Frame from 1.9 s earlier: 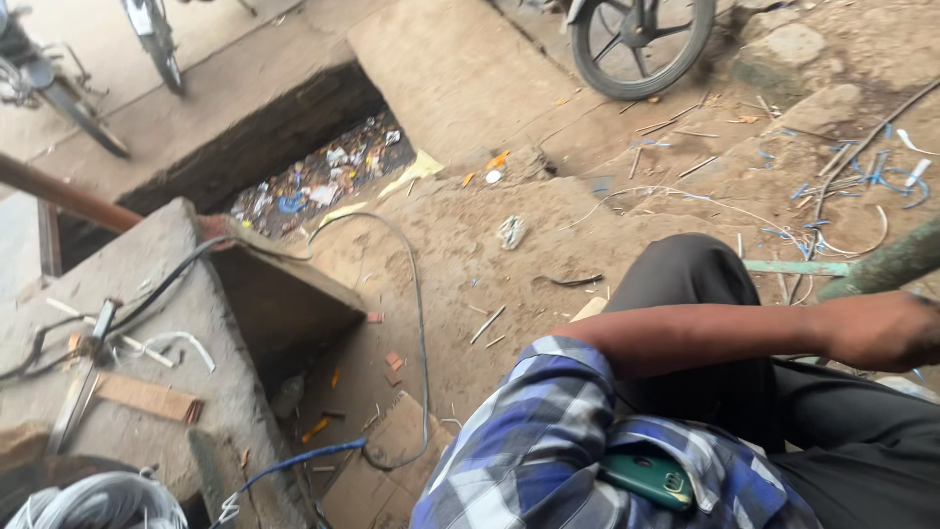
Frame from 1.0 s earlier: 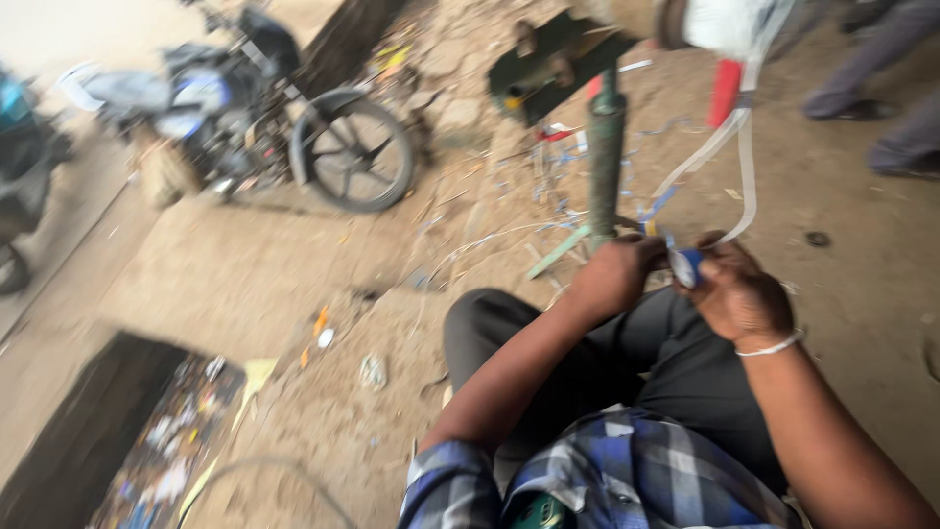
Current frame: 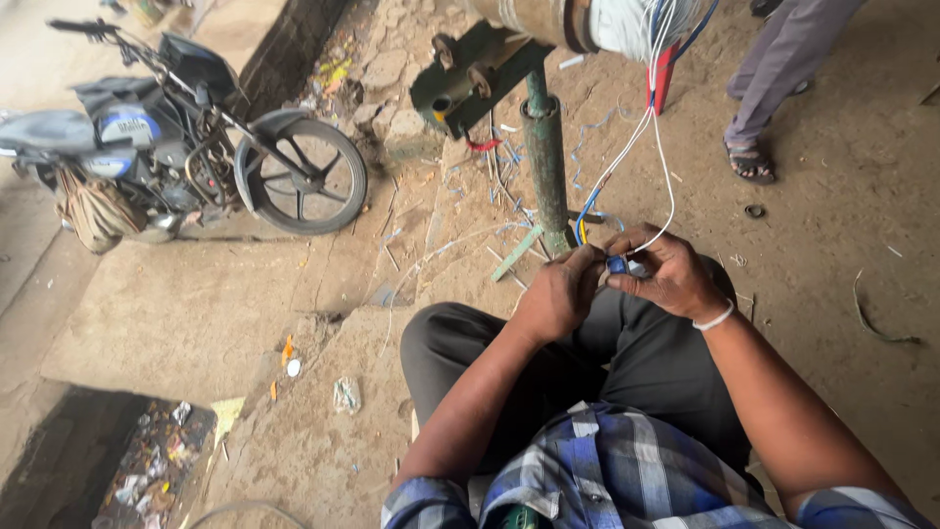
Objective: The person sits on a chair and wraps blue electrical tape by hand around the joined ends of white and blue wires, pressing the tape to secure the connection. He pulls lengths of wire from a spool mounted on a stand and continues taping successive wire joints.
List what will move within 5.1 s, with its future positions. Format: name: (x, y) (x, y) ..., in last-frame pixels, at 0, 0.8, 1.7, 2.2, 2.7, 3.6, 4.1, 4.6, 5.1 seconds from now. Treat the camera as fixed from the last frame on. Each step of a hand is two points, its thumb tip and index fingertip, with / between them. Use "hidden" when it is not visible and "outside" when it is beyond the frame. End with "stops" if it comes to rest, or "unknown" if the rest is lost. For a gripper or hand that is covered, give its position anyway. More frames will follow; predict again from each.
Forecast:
roll of blue electrical tape: (618, 266) (614, 265) (618, 228) (607, 208) (611, 213) (628, 223) (598, 214) (606, 206) (605, 199)
bunch of joined white, blue and yellow wires: (598, 198) (594, 196) (610, 181) (597, 160) (608, 164) (642, 164) (604, 178) (608, 163) (608, 150)
left hand: (597, 272)/(600, 258) (596, 267)/(598, 256) (605, 248)/(608, 229) (597, 225)/(600, 212) (594, 231)/(601, 217) (602, 261)/(616, 238) (578, 250)/(591, 223) (588, 230)/(596, 217) (588, 218)/(593, 209)
right hand: (614, 284)/(615, 256) (617, 284)/(611, 245) (644, 265)/(640, 224) unknown

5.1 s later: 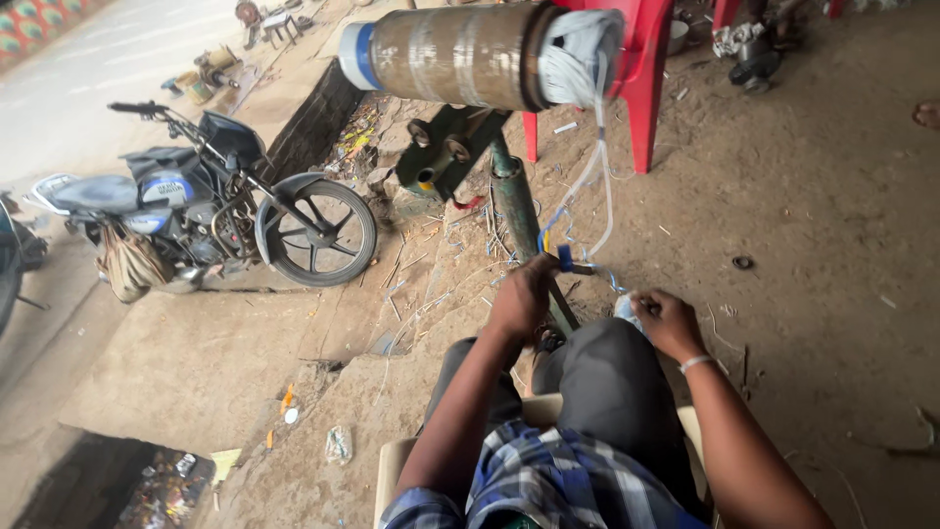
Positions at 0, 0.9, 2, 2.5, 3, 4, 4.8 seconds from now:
roll of blue electrical tape: (566, 259) (527, 284) (501, 323) (509, 330) (532, 333) (550, 313) (549, 316)
bunch of joined white, blue and yellow wires: (566, 215) (526, 227) (494, 272) (490, 274) (510, 273) (531, 267) (532, 267)
left hand: (550, 276)/(555, 268) (510, 295)/(517, 291) (491, 341)/(493, 334) (492, 336)/(491, 329) (510, 338)/(509, 328) (529, 336)/(532, 327) (530, 333)/(534, 324)
right hand: (627, 299)/(632, 292) (624, 292)/(628, 293) (557, 340)/(554, 303) (508, 348)/(505, 317) (542, 357)/(537, 315) (548, 302)/(557, 281) (545, 312)/(549, 300)

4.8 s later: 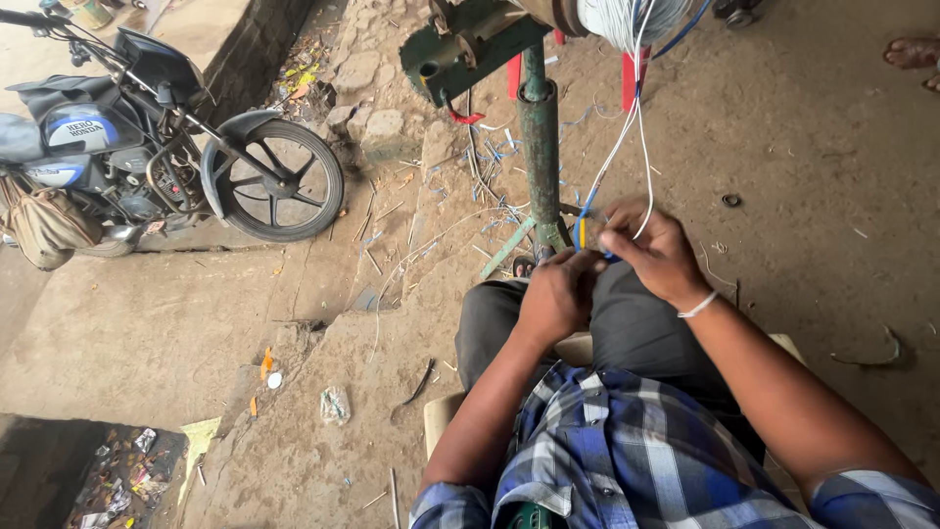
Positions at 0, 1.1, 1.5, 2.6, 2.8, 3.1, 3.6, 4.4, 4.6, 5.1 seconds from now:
roll of blue electrical tape: (611, 250) (620, 251) (612, 224) (606, 221) (610, 231) (624, 238) (616, 234) (598, 251) stops
left hand: (595, 269)/(598, 258) (593, 263)/(593, 247) (605, 256)/(604, 244) (599, 257)/(598, 239) (602, 259)/(599, 246) (598, 257)/(596, 245) (602, 257)/(598, 245) (587, 264)/(588, 248) stops
right hand: (607, 246)/(610, 232) (621, 259)/(611, 235) (648, 200)/(645, 205) (629, 246)/(616, 214) (612, 235)/(616, 219) (624, 256)/(619, 241) (623, 245)/(619, 225) (610, 261)/(601, 239) (608, 271)/(605, 244) (603, 251)/(597, 232)

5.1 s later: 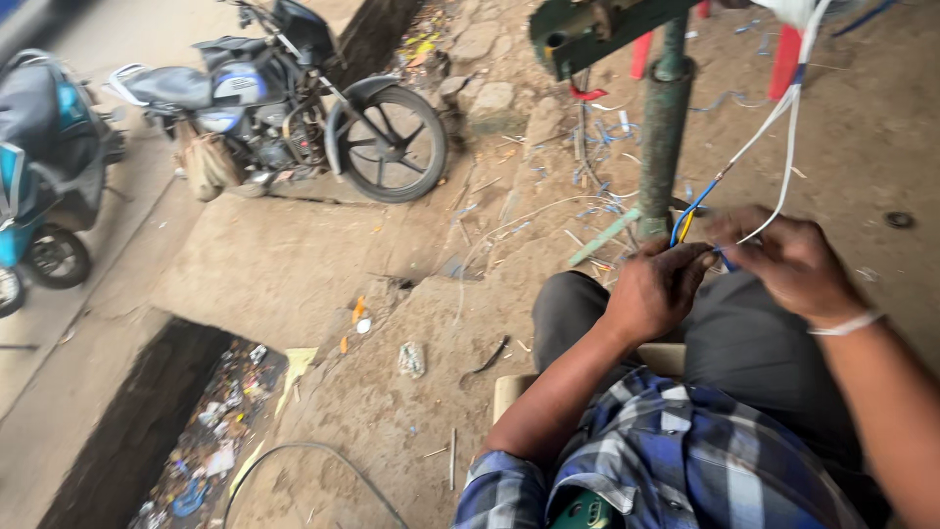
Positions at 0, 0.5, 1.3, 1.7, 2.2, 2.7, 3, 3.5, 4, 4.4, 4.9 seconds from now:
roll of blue electrical tape: (724, 257) (730, 237) (747, 245) (746, 254) (727, 261) (709, 230) (723, 213) (739, 229) (763, 254) (785, 276) (769, 291)
bunch of joined white, blue and yellow wires: (711, 195) (723, 192) (712, 209) (705, 202) (702, 195) (706, 195) (716, 191) (781, 145) (757, 80) (757, 167) (758, 174)
left hand: (706, 264)/(705, 252) (723, 272)/(716, 255) (726, 268)/(720, 258) (696, 270)/(702, 252) (701, 264)/(700, 254) (708, 265)/(705, 252) (712, 259)/(715, 248) (770, 205)/(788, 165) (842, 167)/(815, 145) (734, 237)/(753, 219) (729, 289)/(736, 272)
right hand: (723, 252)/(720, 230) (747, 246)/(740, 215) (724, 250)/(722, 226) (735, 270)/(728, 247) (716, 274)/(714, 248) (728, 221)/(729, 208) (721, 224)/(726, 202) (725, 246)/(747, 218) (689, 291)/(692, 269) (761, 296)/(794, 252) (747, 310)/(772, 265)

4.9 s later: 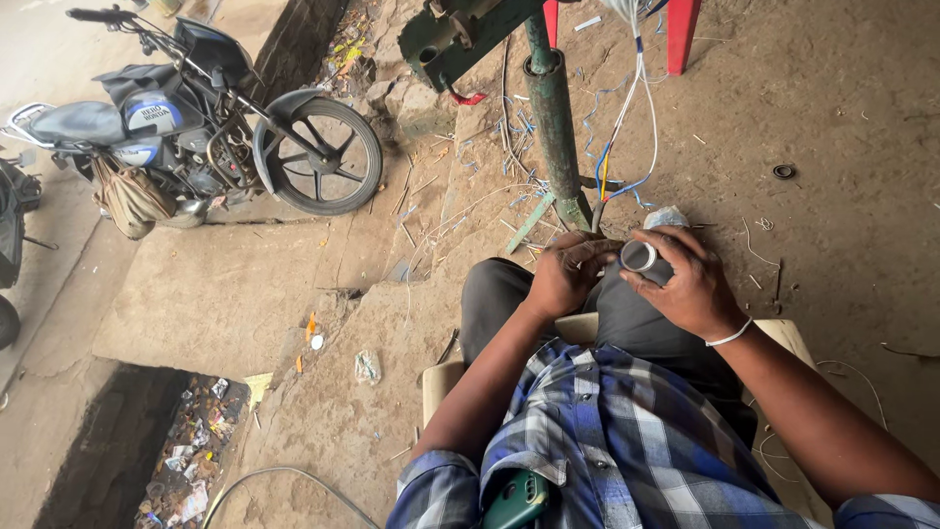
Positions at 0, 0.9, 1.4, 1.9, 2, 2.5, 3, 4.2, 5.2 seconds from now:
roll of blue electrical tape: (637, 256) (629, 265) (658, 240) (652, 224) (647, 226) (631, 205) (612, 180) (644, 172) (679, 148)
bunch of joined white, blue and yellow wires: (617, 154) (633, 146) (645, 127) (640, 149) (636, 155) (572, 166) (580, 158) (560, 167) (581, 155)
left hand: (610, 259)/(614, 243) (609, 254)/(612, 253) (621, 196)/(607, 167) (637, 166)/(642, 155) (635, 175)/(648, 165) (591, 219)/(598, 194) (604, 218)/(570, 205) (509, 154)/(521, 146) (572, 222)/(596, 193)
right hand: (624, 276)/(636, 233) (620, 286)/(626, 246) (649, 262)/(648, 220) (667, 243)/(657, 213) (660, 251)/(650, 218) (605, 260)/(583, 219) (644, 183)/(611, 179) (659, 169)/(640, 185) (719, 122)/(666, 162)

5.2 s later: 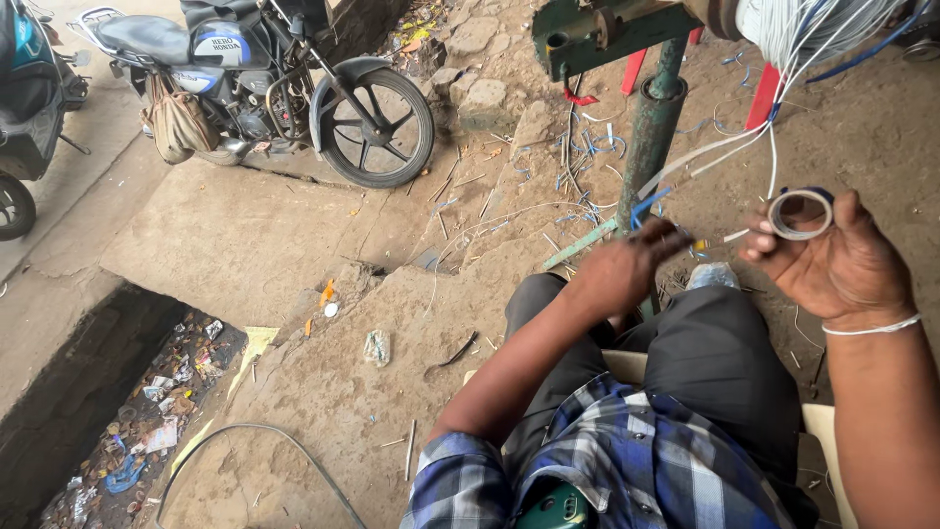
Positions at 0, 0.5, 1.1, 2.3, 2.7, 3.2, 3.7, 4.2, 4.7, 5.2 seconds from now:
roll of blue electrical tape: (801, 213) (808, 208) (805, 214) (686, 247) (685, 259) (688, 267) (681, 245) (669, 229) (684, 254) (677, 254)
bunch of joined white, blue and yellow wires: (683, 194) (691, 188) (679, 203) (667, 192) (666, 193) (669, 187) (660, 193) (655, 189) stops
left hand: (654, 259)/(688, 236) (656, 261)/(685, 231) (668, 278)/(698, 250) (662, 263)/(682, 232) (657, 268)/(683, 246) (662, 259)/(673, 240) (661, 265)/(668, 254) stops
right hand: (855, 197)/(781, 223) (868, 193)/(793, 211) (855, 208)/(791, 223) (684, 269)/(685, 223) (688, 276)/(684, 237) (695, 284)/(690, 254) (687, 248)/(697, 229) (687, 277)/(690, 237) (676, 270)/(680, 238) (682, 262)/(684, 234)

